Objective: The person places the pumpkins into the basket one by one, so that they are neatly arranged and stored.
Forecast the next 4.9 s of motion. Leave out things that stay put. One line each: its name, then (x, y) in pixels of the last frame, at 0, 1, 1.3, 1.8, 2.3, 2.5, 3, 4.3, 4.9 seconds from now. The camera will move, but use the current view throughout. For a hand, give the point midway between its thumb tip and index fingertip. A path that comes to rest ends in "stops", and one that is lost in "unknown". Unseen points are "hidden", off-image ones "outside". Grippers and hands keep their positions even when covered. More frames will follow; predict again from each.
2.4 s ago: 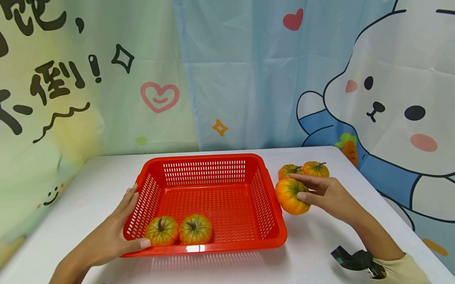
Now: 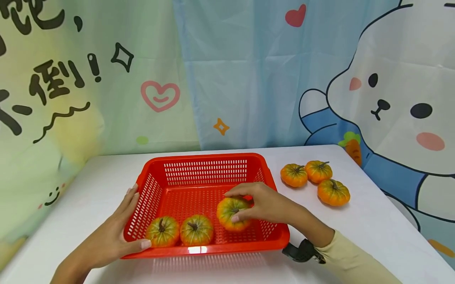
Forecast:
small orange-green pumpkin: (234, 215) (227, 228) (230, 228) stops
right hand: (232, 206) (229, 222) (230, 223) (228, 219) (234, 201) (241, 196) (261, 179) (289, 162) (299, 159)

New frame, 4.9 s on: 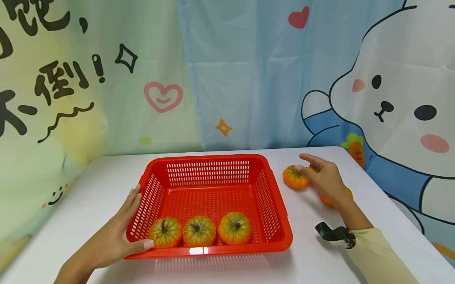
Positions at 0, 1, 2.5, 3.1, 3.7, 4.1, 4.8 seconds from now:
small orange-green pumpkin: (296, 177) (288, 185) (285, 164) (270, 154) (246, 156) (228, 156) (204, 171)
right hand: (301, 161) (291, 172) (290, 154) (276, 145) (251, 146) (233, 147) (207, 162)

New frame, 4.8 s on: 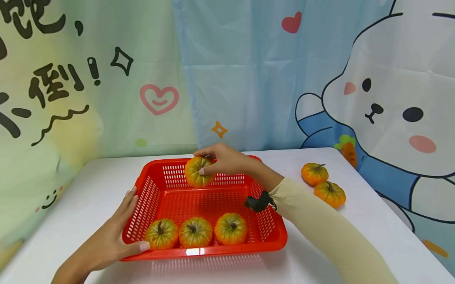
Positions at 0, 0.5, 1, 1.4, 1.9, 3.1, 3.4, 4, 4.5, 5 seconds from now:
small orange-green pumpkin: (200, 172) (186, 188) (172, 192) (167, 203) (168, 203) stops
right hand: (203, 163) (189, 180) (176, 182) (171, 193) (175, 194) (180, 194) (181, 188) (179, 175) (194, 169) (214, 168)

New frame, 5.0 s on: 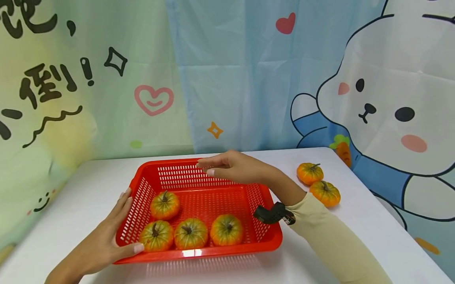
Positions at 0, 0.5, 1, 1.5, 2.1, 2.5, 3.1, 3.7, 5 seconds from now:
small orange-green pumpkin: (325, 194) (325, 194) (325, 194) (325, 194) (325, 194) (325, 194) (323, 194) (321, 195) (307, 196)
right hand: (209, 168) (232, 174) (254, 177) (280, 177) (309, 178) (331, 174) (331, 184) (325, 186) (311, 184)

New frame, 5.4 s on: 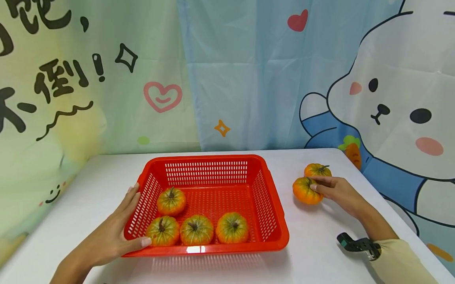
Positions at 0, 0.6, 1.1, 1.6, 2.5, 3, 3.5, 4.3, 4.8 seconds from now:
small orange-green pumpkin: (308, 191) (297, 184) (289, 175) (283, 172) (255, 166) (236, 164) (217, 169) (201, 181) (199, 193)
right hand: (313, 180) (303, 174) (296, 166) (290, 162) (262, 155) (244, 154) (225, 161) (207, 172) (205, 185)

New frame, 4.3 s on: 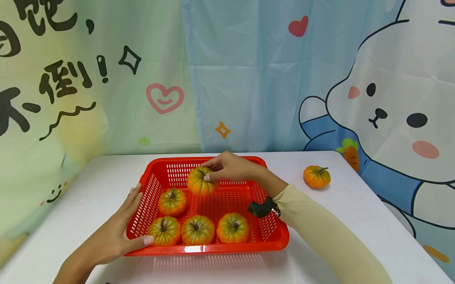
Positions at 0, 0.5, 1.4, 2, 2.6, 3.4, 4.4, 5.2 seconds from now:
small orange-green pumpkin: (203, 181) (200, 194) (199, 204) stops
right hand: (209, 173) (206, 185) (204, 198) (201, 189) (207, 175) (247, 168) (283, 165) (324, 153)

